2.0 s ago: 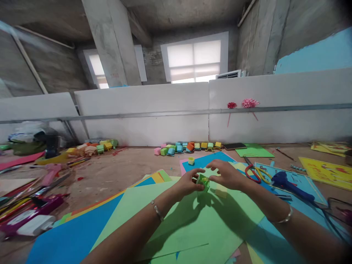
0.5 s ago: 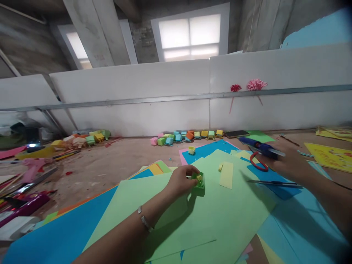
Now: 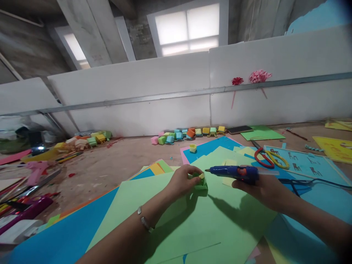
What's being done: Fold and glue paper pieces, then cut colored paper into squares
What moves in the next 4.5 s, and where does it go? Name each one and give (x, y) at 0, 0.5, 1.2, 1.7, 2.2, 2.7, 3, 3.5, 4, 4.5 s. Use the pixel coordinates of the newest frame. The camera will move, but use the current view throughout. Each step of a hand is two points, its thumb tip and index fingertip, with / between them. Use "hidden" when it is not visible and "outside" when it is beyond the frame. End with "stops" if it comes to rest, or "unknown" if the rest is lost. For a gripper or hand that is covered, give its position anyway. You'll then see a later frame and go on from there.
green folded paper box: (200, 184) (201, 185) (202, 186) (201, 184) (204, 184) (197, 171) (199, 170) (210, 169) (211, 173) (208, 164)
blue hot glue gun: (238, 173) (235, 176) (233, 176) (256, 150) (315, 171) stops
yellow folded paper box: (193, 148) (193, 148) (193, 148) (193, 148) (193, 148) (193, 148) (193, 148) (193, 149) (198, 161) (201, 165)
left hand: (199, 178)/(203, 175) (200, 178)/(203, 176) (201, 178)/(204, 176) (202, 178)/(203, 176) (202, 180)/(200, 178) (195, 171)/(193, 169) (199, 173)/(196, 169) (194, 142)/(192, 138) (193, 166)/(197, 155) (201, 174)/(200, 162)
right hand: (231, 180)/(235, 182) (227, 183)/(233, 184) (227, 185)/(231, 184) (249, 157)/(255, 159) (273, 148)/(275, 149) (197, 170)/(199, 170) (199, 164)/(201, 168) (208, 160)/(212, 165) (206, 159)/(207, 164) (208, 164)/(206, 167)

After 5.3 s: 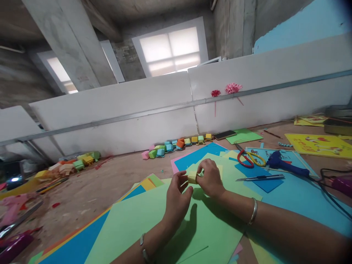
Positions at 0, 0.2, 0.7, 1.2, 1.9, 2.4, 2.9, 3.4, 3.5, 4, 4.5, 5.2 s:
green folded paper box: (199, 175) (200, 175) (199, 178) hidden hidden hidden (196, 179) (193, 180) (191, 182) (181, 177) stops
yellow folded paper box: (192, 178) (193, 179) (193, 181) (194, 182) (192, 185) (193, 183) (198, 169) (196, 172) (195, 173) (188, 175) (189, 174) (187, 177)
left hand: (191, 187)/(186, 173) (189, 188)/(184, 174) (188, 194)/(185, 178) (189, 192)/(183, 176) (187, 196)/(184, 175) (187, 196)/(185, 176) (189, 186)/(188, 174) (194, 184)/(192, 177) (197, 188)/(194, 181) (188, 186)/(184, 170) stops
right hand: (198, 175)/(197, 173) (197, 176)/(195, 168) (195, 178)/(190, 171) (193, 177)/(189, 179) (190, 179)/(189, 182) (194, 178)/(191, 183) (196, 169)/(192, 167) (196, 172)/(189, 171) (195, 173)/(188, 171) (191, 174)/(186, 168) (191, 178)/(190, 171) (191, 176)/(187, 176)

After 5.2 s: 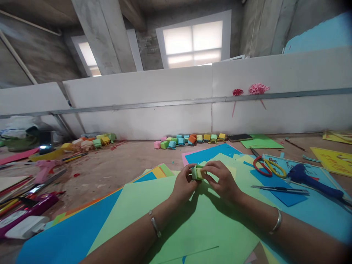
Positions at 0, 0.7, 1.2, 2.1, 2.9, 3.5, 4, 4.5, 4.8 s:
green folded paper box: (195, 173) (200, 173) (200, 176) (200, 176) (195, 177) (197, 180) (197, 179) (200, 178) (199, 176)
yellow folded paper box: (200, 173) (200, 176) (199, 179) (199, 179) (195, 175) (197, 180) (197, 178) stops
left hand: (204, 182)/(198, 166) (201, 177)/(200, 165) (201, 180)/(202, 167) (199, 176)/(200, 171) (194, 183)/(195, 176) (196, 185)/(196, 177) (198, 186)/(199, 173) (200, 186)/(199, 171) (198, 174)/(197, 163)
right hand: (205, 173)/(201, 172) (204, 178)/(201, 166) (205, 178)/(199, 171) (208, 173)/(201, 172) (210, 177)/(200, 169) (205, 183)/(199, 178) (202, 183)/(198, 174) (212, 163)/(207, 157) (220, 167)/(219, 163)

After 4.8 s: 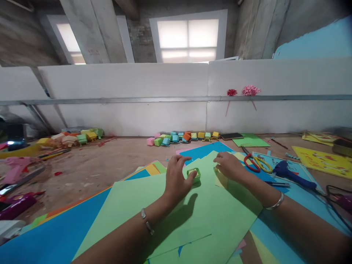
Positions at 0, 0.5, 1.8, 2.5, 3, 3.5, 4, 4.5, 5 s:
blue hot glue gun: (292, 175) (292, 175) (292, 175) (292, 175) (284, 171) (266, 172) (229, 174) (226, 177) (225, 177)
small pleated yellow paper piece: hidden (217, 170) (210, 185) (209, 186) (207, 183) (205, 179) (197, 173) stops
left hand: (193, 171)/(192, 160) (203, 183)/(206, 181) (214, 186)/(211, 181) (209, 188)/(210, 180) (213, 191)/(209, 179) (210, 185)/(207, 177) (197, 176)/(199, 171) (198, 177)/(202, 172) (197, 177)/(202, 172)
right hand: (213, 164)/(213, 160) (212, 168)/(213, 167) (214, 184)/(210, 183) (221, 178)/(217, 177) (281, 170)/(282, 166) unknown

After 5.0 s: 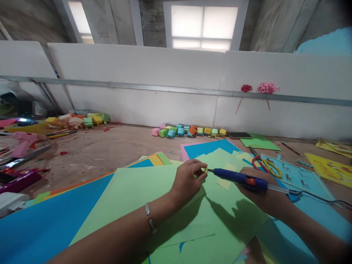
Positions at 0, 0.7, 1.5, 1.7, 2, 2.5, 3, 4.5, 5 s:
blue hot glue gun: (243, 179) (241, 182) (302, 173) (308, 184) stops
small pleated yellow paper piece: (205, 170) (204, 170) (205, 170) (209, 167) (215, 170) (199, 160) (198, 166) (197, 169) (196, 170)
left hand: (204, 173)/(209, 169) (203, 173)/(209, 169) (206, 172)/(207, 165) (210, 173)/(207, 159) (218, 180)/(209, 164) (199, 162)/(194, 156) (196, 165)/(195, 164) (196, 169)/(193, 162) (195, 169)/(194, 162)
right hand: (236, 180)/(246, 190) (237, 182)/(246, 192) (297, 168)/(300, 165) (272, 159)/(271, 158) (226, 167)/(217, 162) (207, 157)/(204, 161) (203, 164)/(201, 166) (201, 167)/(203, 164) (199, 167)/(202, 159)

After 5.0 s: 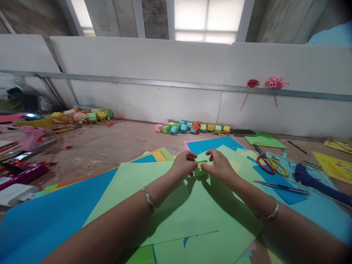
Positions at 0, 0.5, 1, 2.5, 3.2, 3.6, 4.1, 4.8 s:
green folded paper box: (201, 169) (200, 167) (200, 156) (204, 155) (204, 156) (209, 159) (225, 137) (202, 127)
yellow folded paper box: (201, 168) (199, 166) (199, 158) (204, 159) (203, 157) (207, 164) (223, 140) hidden
small pleated yellow paper piece: (200, 166) (198, 165) (199, 159) (204, 160) (203, 160) (206, 166) hidden hidden
left hand: (199, 165)/(197, 159) (199, 174)/(200, 156) (194, 163)/(197, 148) (198, 162)/(205, 158) (196, 162)/(203, 150) (197, 162)/(205, 161) (197, 169)/(203, 157) (202, 176)/(208, 170)
right hand: (203, 164)/(206, 156) (203, 159)/(207, 155) (213, 150)/(212, 153) (210, 155)/(207, 161) (214, 148)/(210, 147) (216, 153)/(204, 155) (224, 133)/(221, 134) (202, 124)/(204, 124)

